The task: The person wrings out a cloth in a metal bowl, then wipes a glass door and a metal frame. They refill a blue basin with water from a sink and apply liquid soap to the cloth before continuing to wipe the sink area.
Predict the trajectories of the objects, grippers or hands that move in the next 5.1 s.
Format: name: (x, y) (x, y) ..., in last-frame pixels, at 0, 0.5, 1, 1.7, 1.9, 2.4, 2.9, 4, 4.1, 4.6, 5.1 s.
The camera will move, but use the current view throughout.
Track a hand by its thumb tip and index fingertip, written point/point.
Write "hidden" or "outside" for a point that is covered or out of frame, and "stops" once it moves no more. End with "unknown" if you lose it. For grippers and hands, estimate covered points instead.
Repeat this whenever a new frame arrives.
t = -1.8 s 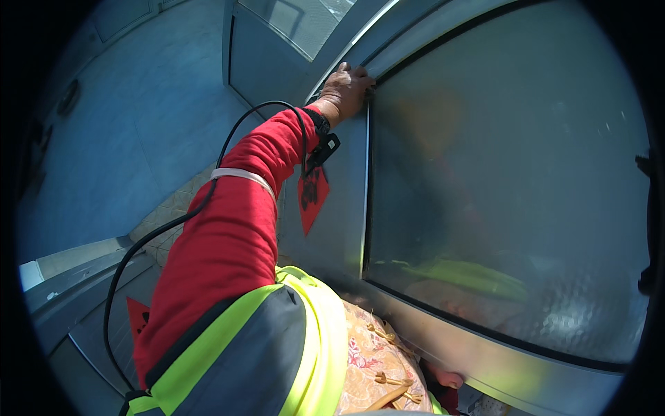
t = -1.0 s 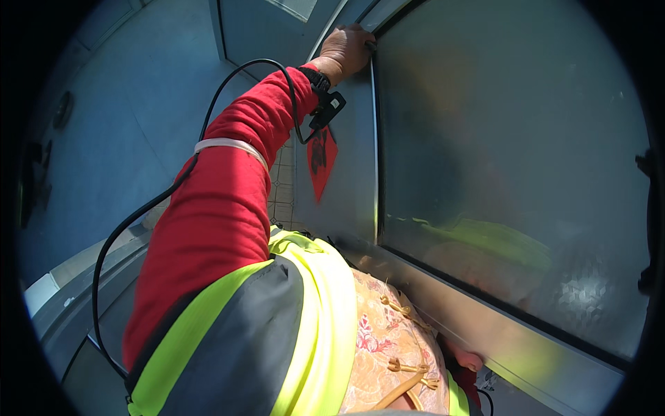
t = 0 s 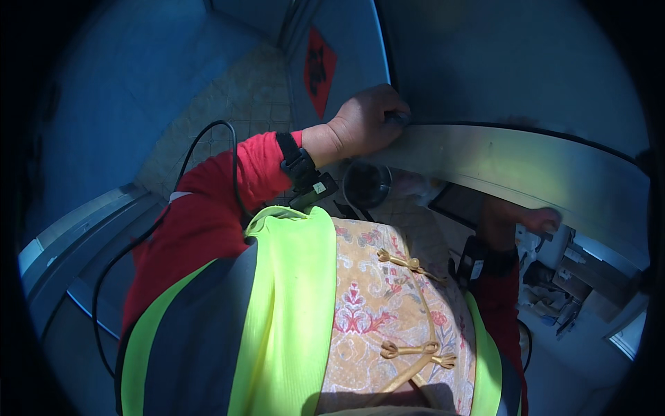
grey striped cloth: (398, 119) (394, 125) (402, 125) (400, 117) (397, 124) (369, 122) (386, 130) (563, 75) (454, 110) hidden (464, 109)
metal door with frosted glass: (457, 83) (453, 76) (455, 78) (453, 78) (455, 79) (452, 66) (452, 58) (545, 14) (520, 35) hidden (555, 3)
left hand: (392, 124)/(404, 112) (381, 127)/(394, 117) (392, 130)/(411, 117) (386, 117)/(410, 113) (390, 130)/(409, 123) (375, 127)/(360, 112) (408, 152)/(413, 133) (569, 183)/(606, 185) (470, 180)/(498, 172) unknown
right hand: (491, 180)/(534, 218) (492, 185)/(536, 214) (459, 180)/(487, 170) (438, 177)/(446, 181) (437, 171)/(445, 160) (436, 174)/(446, 174) (427, 165)/(422, 168) (407, 156)/(412, 141) (408, 157)/(415, 140) (400, 138)/(402, 123) (408, 141)/(425, 108)

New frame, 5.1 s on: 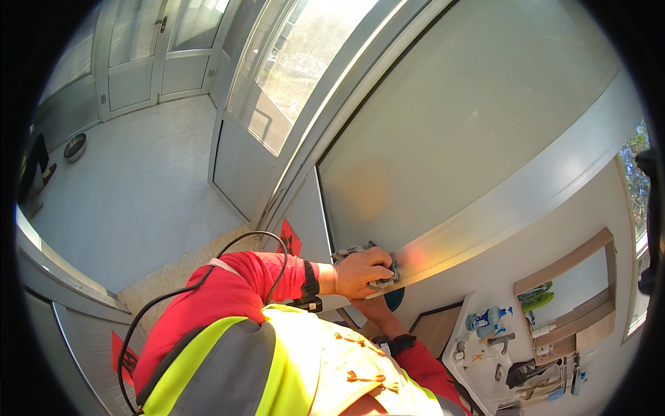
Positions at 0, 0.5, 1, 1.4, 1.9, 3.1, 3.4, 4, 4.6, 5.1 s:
grey striped cloth: (369, 264) (297, 263) (310, 161) (303, 172) (303, 182) (293, 297) (298, 291) (284, 301) (273, 307) (272, 306)
metal door with frosted glass: (426, 166) (384, 209) (380, 225) (378, 223) (371, 234) (344, 246) (341, 245) (341, 256) (350, 273) (351, 278)
left hand: (383, 287)/(392, 277) (300, 214)/(296, 210) (315, 154)/(308, 147) (313, 170)/(310, 161) (314, 179)/(313, 171) (294, 298)/(291, 291) (311, 300)/(309, 285) (289, 301)/(289, 299) (284, 305)/(284, 302) (283, 304)/(282, 301)
right hand: (347, 297)/(355, 273) (348, 301)/(350, 295) (348, 309)/(347, 293) (351, 315)/(360, 322) (348, 316)/(361, 321) (371, 296)/(365, 288) (369, 295)/(366, 291) (395, 300)/(390, 275) (405, 300)/(409, 281) (405, 302)/(408, 288)

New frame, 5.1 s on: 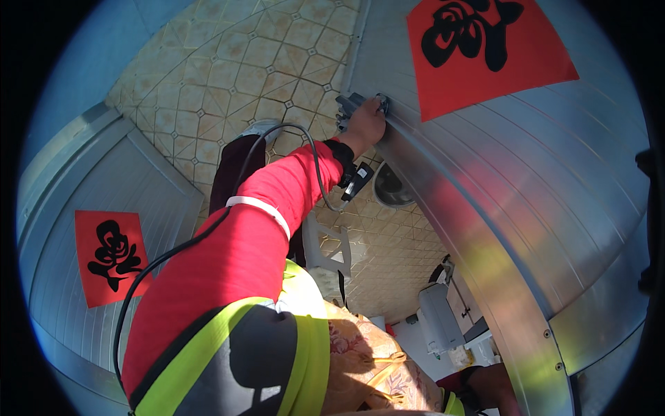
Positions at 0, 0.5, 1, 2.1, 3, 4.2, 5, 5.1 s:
grey striped cloth: (359, 106) (355, 94) (364, 107) (355, 111) (513, 237) (245, 176) (469, 171) (476, 171)
metal door with frosted glass: (540, 198) (530, 165) (525, 181) (524, 188) (613, 276) hidden hidden hidden
left hand: (381, 112)/(380, 101) (375, 93)/(372, 82) (385, 115)/(384, 99) (368, 109)/(367, 102) (509, 251)/(523, 227) (254, 159)/(247, 159) (503, 152)/(485, 160) (508, 154)/(489, 162)
right hand: (544, 403)/(565, 376) (546, 377)/(559, 353) (544, 382)/(551, 360) (537, 407)/(535, 387) (553, 326)/(558, 306) (355, 313)/(359, 312) (460, 312)/(460, 305) (474, 320)/(475, 316)

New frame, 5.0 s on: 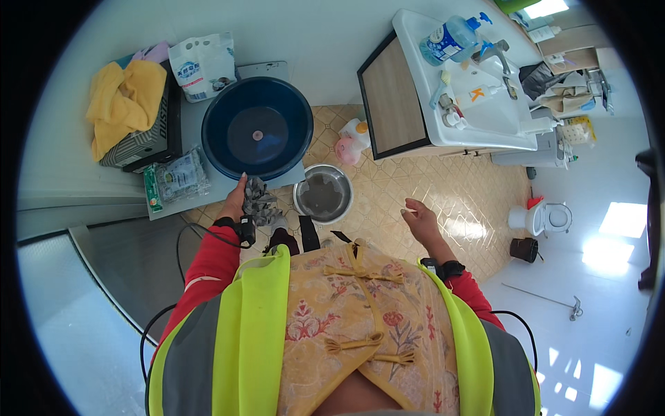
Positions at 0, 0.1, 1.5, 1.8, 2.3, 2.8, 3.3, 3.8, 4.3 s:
grey striped cloth: (261, 203) (259, 199) (262, 293) (267, 315) (255, 305) (241, 293) (245, 284) stops
dark blue plastic basin: (258, 129) (257, 130) (238, 222) (236, 243) (233, 233) (234, 228) (239, 220) stops
light blue scrub brush: (441, 88) (441, 88) (279, 135) (229, 141) (205, 134) stops
left hand: (245, 174)/(256, 183) (244, 169)/(257, 181) (243, 279)/(244, 276) (248, 301)/(248, 298) (239, 295)/(238, 292) (228, 286)/(233, 287) (233, 277)/(240, 279) (229, 277)/(236, 280) (229, 273)/(235, 277)
right hand: (402, 212)/(408, 201) (424, 193)/(431, 182) (302, 154)/(298, 140) (246, 161)/(246, 149) (245, 155)/(244, 138) (443, 113)/(462, 103) (439, 120)/(455, 114) (443, 122)/(452, 117) (445, 125)/(448, 120)

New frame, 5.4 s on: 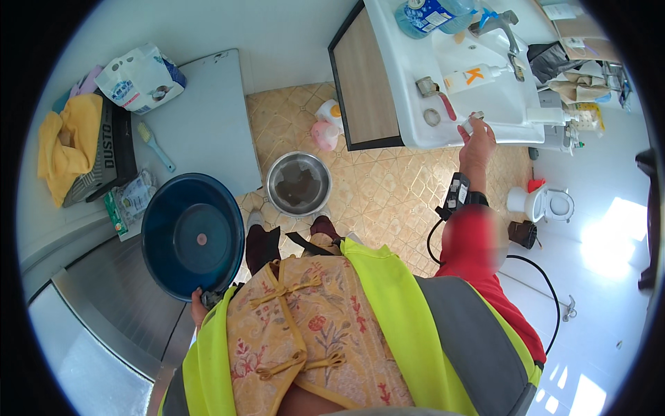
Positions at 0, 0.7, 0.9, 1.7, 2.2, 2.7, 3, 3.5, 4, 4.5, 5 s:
grey striped cloth: (211, 298) (236, 303) (242, 305) (235, 309) (217, 302) (228, 303) (230, 302) (237, 307) (231, 310) (217, 305) (222, 309)
bunch of small white and metal rings: (473, 122) (184, 143) (167, 140) (153, 138) stops
metal valve with red handle: (433, 92) (433, 92) (433, 92) (433, 92) (433, 92) (442, 82) (320, 63) (194, 107) (153, 123) stops
small round metal ring: (431, 116) (431, 116) (431, 116) (431, 116) (431, 116) (431, 116) hidden hidden hidden hidden (434, 91)
left hand: (198, 289)/(205, 288) (216, 292)/(221, 288) (224, 294)/(223, 288) (219, 299)/(219, 293) (202, 293)/(207, 291) (205, 291)/(209, 288) (211, 291)/(214, 288) (217, 295)/(218, 288) (216, 298)/(217, 293) (204, 296)/(207, 294) (203, 294)/(207, 292)
right hand: (472, 116)/(473, 116) (193, 146)/(193, 139) (177, 140)/(174, 134) (176, 144)/(172, 128) (455, 97)/(459, 90) (468, 97)/(469, 98) (367, 71)/(369, 74) (215, 109)/(219, 111) (185, 137)/(183, 124) (423, 114)/(429, 92) (430, 99)/(436, 84)

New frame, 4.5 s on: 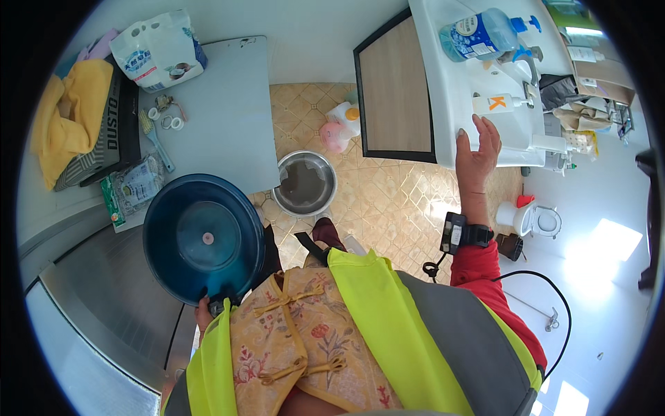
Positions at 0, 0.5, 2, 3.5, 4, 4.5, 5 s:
grey striped cloth: (218, 306) (226, 310) (229, 241) (444, 121) (449, 124) (451, 124) (467, 131)
dark blue plastic basin: (204, 239) (204, 240) (211, 166) (246, 135) stops
small round metal ring: hidden (472, 117) (178, 91) hidden hidden hidden hidden
large soap bottle with blue pump: (480, 36) (480, 36) (480, 36) (481, 36) (484, 40) (418, 47) (488, 90)
left hand: (205, 296)/(208, 293) (206, 294)/(209, 292) (205, 221)/(208, 217) (507, 29)/(490, 7) (500, 28)/(480, 13) (450, 22)/(424, 0) (517, 81)/(501, 49)
right hand: (457, 135)/(466, 117) (461, 121)/(467, 108) (379, 147)/(379, 131) (441, 141)/(453, 123) (449, 139)/(462, 122) (451, 138)/(462, 124) (490, 132)/(483, 122)

